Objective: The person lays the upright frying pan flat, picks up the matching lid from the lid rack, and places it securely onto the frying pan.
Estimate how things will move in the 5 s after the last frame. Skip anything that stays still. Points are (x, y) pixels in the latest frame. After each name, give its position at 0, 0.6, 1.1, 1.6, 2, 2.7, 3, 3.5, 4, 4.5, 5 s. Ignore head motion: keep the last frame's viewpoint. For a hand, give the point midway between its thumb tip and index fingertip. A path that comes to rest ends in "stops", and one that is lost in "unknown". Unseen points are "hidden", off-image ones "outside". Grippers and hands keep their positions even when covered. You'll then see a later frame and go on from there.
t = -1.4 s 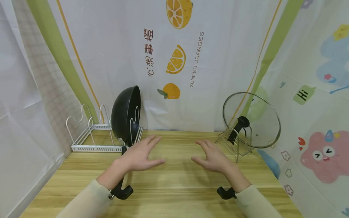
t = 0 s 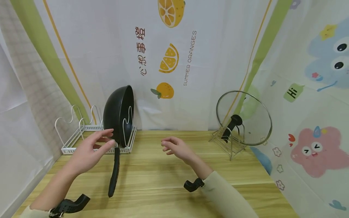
left hand: (111, 137) (108, 157) (119, 170) (122, 173) (122, 176) (121, 175) (120, 175) (120, 176) (119, 174) (117, 177) (117, 177)
right hand: (159, 142) (144, 139) (128, 140) (116, 144) (111, 149) stops

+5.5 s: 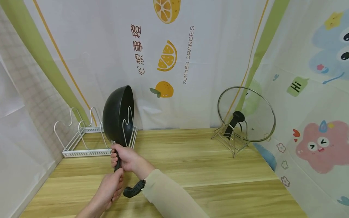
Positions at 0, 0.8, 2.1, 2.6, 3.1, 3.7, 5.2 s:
black frying pan: (118, 117) (118, 115) (117, 110) (115, 106) (113, 100) (110, 94) (114, 86)
left hand: (117, 179) (117, 179) (115, 176) (114, 174) (113, 170) (111, 167) (110, 167)
right hand: (109, 150) (109, 149) (106, 145) (104, 142) (102, 138) (100, 134) (102, 131)

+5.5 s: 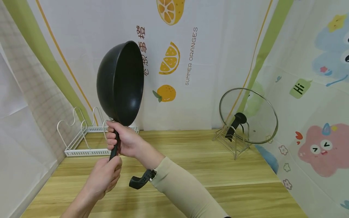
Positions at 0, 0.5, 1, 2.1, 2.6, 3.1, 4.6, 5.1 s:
black frying pan: (121, 85) (130, 85) (139, 83) (155, 93) (161, 96) (167, 101) (175, 110) (177, 113)
left hand: (113, 168) (115, 166) (118, 164) (122, 158) (123, 155) (127, 155) (136, 157) (139, 158)
right hand: (108, 128) (113, 127) (120, 125) (132, 124) (137, 124) (142, 127) (150, 132) (153, 134)

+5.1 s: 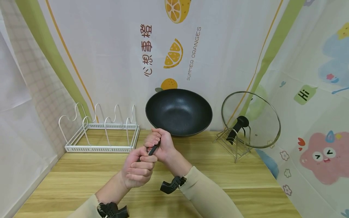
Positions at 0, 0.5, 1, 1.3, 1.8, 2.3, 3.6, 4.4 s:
black frying pan: (179, 114) (180, 117) (180, 120) (181, 121) (181, 124) (180, 127) (180, 133) (180, 135)
left hand: (140, 158) (141, 160) (142, 162) (143, 163) (143, 166) (144, 167) (146, 171) (147, 173)
right hand: (154, 134) (155, 137) (156, 139) (156, 140) (157, 143) (156, 145) (157, 150) (158, 152)

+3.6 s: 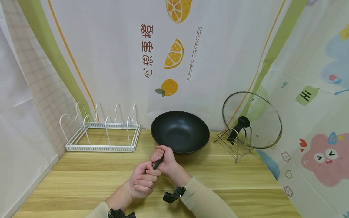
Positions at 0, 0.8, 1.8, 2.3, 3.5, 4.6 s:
right hand: (157, 150) (158, 152) (158, 153) (158, 152) (156, 152) (159, 159)

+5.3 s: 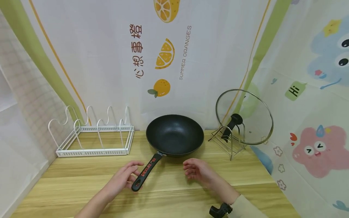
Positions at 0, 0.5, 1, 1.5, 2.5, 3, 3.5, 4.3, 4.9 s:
left hand: (138, 165) (140, 164) (146, 168) (148, 168) (148, 167) (147, 167) (147, 167) (143, 164) (140, 162)
right hand: (183, 164) (204, 146) (207, 137) (204, 133) (200, 131) (200, 131) (201, 131) stops

